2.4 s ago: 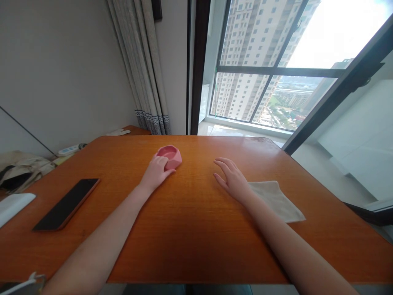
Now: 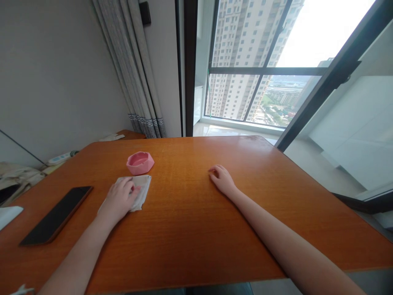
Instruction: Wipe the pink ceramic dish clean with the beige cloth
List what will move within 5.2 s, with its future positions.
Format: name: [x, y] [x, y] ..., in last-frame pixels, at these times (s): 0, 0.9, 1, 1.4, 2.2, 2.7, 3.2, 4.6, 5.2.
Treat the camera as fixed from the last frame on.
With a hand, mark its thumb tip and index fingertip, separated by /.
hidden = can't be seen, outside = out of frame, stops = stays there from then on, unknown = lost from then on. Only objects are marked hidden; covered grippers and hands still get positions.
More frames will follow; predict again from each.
pink ceramic dish: [140, 163] [140, 163] [140, 163] [140, 163] [179, 164] [187, 171] [187, 173] [186, 174] [182, 166]
beige cloth: [129, 193] [126, 193] [126, 193] [126, 193] [126, 193] [126, 193] [126, 193] [194, 156] [190, 173]
left hand: [141, 188]/[135, 193] [197, 175]/[199, 176] [197, 176]/[199, 176] [177, 167]/[177, 157] [183, 174]/[180, 175] [193, 183]/[189, 183] [175, 177]/[178, 167] [177, 170]/[174, 162] [177, 170]/[172, 159]
right hand: [213, 174]/[209, 172] [196, 173]/[194, 173] [196, 173]/[194, 174] [208, 160]/[203, 158] [203, 158]/[200, 157] [196, 166]/[192, 161] [196, 167]/[192, 162] [195, 169]/[193, 165] [186, 179]/[187, 182]

